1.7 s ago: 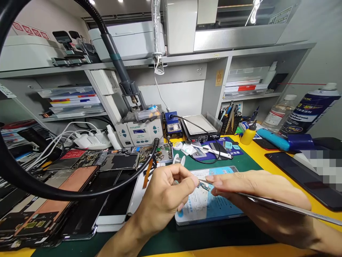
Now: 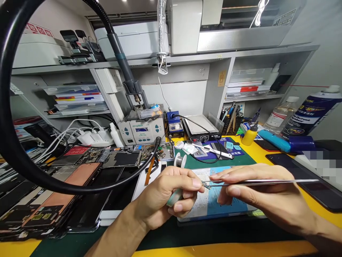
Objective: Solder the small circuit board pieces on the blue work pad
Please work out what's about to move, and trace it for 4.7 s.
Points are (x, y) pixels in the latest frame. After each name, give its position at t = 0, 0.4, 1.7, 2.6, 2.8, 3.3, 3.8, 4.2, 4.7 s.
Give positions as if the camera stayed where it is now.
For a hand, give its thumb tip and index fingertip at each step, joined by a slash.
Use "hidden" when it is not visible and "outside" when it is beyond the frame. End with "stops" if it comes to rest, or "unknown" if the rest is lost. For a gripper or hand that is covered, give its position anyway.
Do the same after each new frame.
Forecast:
metal tweezers: (262, 182) (263, 185) (245, 169) (239, 162) (235, 162) (242, 164) (239, 166) stops
round desoldering wick spool: (174, 197) (175, 197) (179, 183) (179, 187) (180, 186) (178, 185) (177, 185) (179, 186) (180, 184)
left hand: (200, 186)/(200, 192) (200, 184)/(199, 192) (205, 178)/(201, 189) (200, 175)/(200, 188) (200, 175)/(202, 184) (198, 173)/(203, 183) (197, 171)/(203, 181) (198, 170)/(203, 179) (200, 169)/(203, 173)
right hand: (227, 193)/(218, 185) (227, 194)/(219, 187) (224, 175)/(218, 176) (223, 166)/(218, 167) (222, 163)/(217, 168) (227, 167)/(220, 164) (225, 165)/(216, 164) (222, 163)/(214, 161) (221, 163)/(212, 163)

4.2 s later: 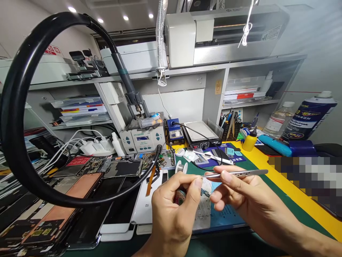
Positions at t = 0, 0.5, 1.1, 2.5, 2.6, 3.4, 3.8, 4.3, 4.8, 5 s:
metal tweezers: (235, 175) (237, 175) (236, 177) (210, 184) (210, 184) (210, 186) (213, 186) (210, 187) (211, 187) (214, 186)
round desoldering wick spool: (180, 196) (181, 194) hidden (183, 190) (183, 190) (186, 193) stops
left hand: (199, 179)/(204, 189) (200, 178)/(204, 182) (203, 173)/(206, 177) (204, 180)/(206, 191) (205, 181)/(207, 191) (207, 183)/(210, 199) (208, 184)/(211, 201) (207, 186)/(213, 204) (207, 185)/(210, 201) (207, 185)/(211, 203)
right hand: (222, 172)/(213, 170) (220, 173)/(212, 173) (217, 175)/(209, 174) (208, 186)/(231, 217) (207, 189)/(230, 216) (208, 189)/(222, 212) (213, 187)/(220, 212) (209, 185)/(213, 210) (208, 188)/(212, 209) (211, 182)/(211, 207)

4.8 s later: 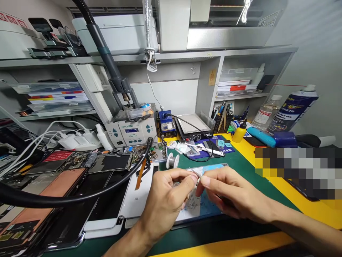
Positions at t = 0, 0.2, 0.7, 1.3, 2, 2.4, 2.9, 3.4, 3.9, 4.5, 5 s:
metal tweezers: (201, 178) (204, 177) (202, 179) (203, 175) (203, 179) (204, 183) (204, 178) (205, 179) (204, 181) (209, 186) (202, 179)
round desoldering wick spool: (177, 186) (177, 186) (180, 193) (181, 199) (178, 207) (180, 207) (181, 201) (182, 194) stops
left hand: (197, 176)/(199, 191) (198, 176)/(201, 194) (195, 179)/(202, 189) (194, 171)/(200, 190) (200, 182)/(202, 195) (201, 184)/(201, 196) (201, 179)/(201, 196) (200, 179)/(203, 200) (200, 182)/(206, 198) (199, 182)/(205, 198) (197, 183)/(202, 197)
right hand: (198, 179)/(202, 199) (202, 173)/(200, 197) (200, 175)/(218, 200) (202, 175)/(209, 198) (205, 181)/(216, 205) (206, 187)/(221, 205) (205, 177)/(208, 203) (204, 174)/(206, 202) (203, 176)/(214, 202) (202, 172)/(204, 198) (201, 173)/(210, 200)

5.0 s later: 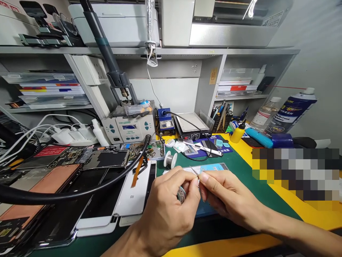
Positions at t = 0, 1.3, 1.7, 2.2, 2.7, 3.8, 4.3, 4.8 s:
metal tweezers: (200, 178) (202, 177) (203, 174) (207, 172) (205, 178) (204, 182) (200, 180) (206, 186)
round desoldering wick spool: (181, 194) (178, 200) (182, 208) (184, 202) (181, 203) (178, 200) hidden hidden
left hand: (195, 182)/(200, 196) (195, 171)/(198, 191) (194, 174)/(204, 193) (190, 177)/(207, 198) (196, 180)/(207, 199) (198, 181)/(201, 198) (200, 181)/(194, 188) (198, 179)/(198, 193)
right hand: (199, 172)/(208, 200) (200, 170)/(208, 197) (205, 172)/(213, 199) (208, 170)/(217, 197) (205, 176)/(213, 202) (201, 173)/(208, 204) (200, 174)/(206, 202) (198, 169)/(201, 197)

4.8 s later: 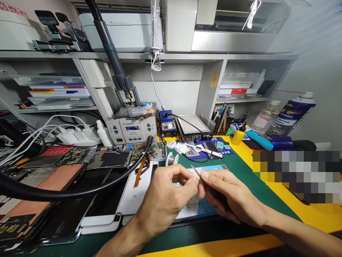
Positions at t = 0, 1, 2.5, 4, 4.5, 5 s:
metal tweezers: (207, 186) (203, 185) (201, 180) (207, 186) (208, 188) (204, 180)
left hand: (199, 180)/(200, 193) (195, 181)/(196, 195) (200, 182)/(200, 196) (194, 182)/(197, 194) (195, 183)/(194, 192) (194, 172)/(199, 189)
right hand: (199, 169)/(202, 197) (196, 171)/(207, 197) (200, 177)/(200, 206) (197, 169)/(205, 195) (197, 168)/(202, 193) (202, 171)/(209, 197)

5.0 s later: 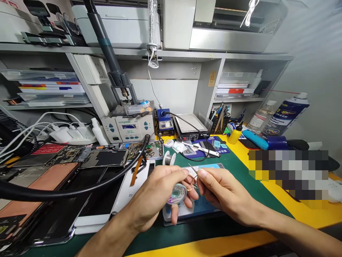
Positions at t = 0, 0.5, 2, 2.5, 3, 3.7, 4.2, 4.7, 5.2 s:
metal tweezers: (200, 178) (199, 180) (204, 182) (204, 184) (202, 180) (198, 177) (202, 171) (200, 166) (204, 159)
round desoldering wick spool: (177, 193) (177, 198) (180, 186) hidden hidden (177, 194) (188, 198) (190, 182) (192, 188)
left hand: (191, 171)/(196, 188) (193, 179)/(199, 195) (192, 175)/(196, 186) (189, 180)/(195, 187) (191, 180)/(196, 184) (193, 176)/(199, 189) (188, 170)/(198, 177) (182, 170)/(195, 175) (179, 162)/(199, 172)
right hand: (198, 170)/(205, 195) (197, 179)/(198, 205) (195, 164)/(214, 203) (195, 166)/(196, 191) (196, 166)/(203, 192) (196, 173)/(196, 201) (202, 168)/(206, 194) (201, 163)/(206, 188) (202, 154)/(219, 184)

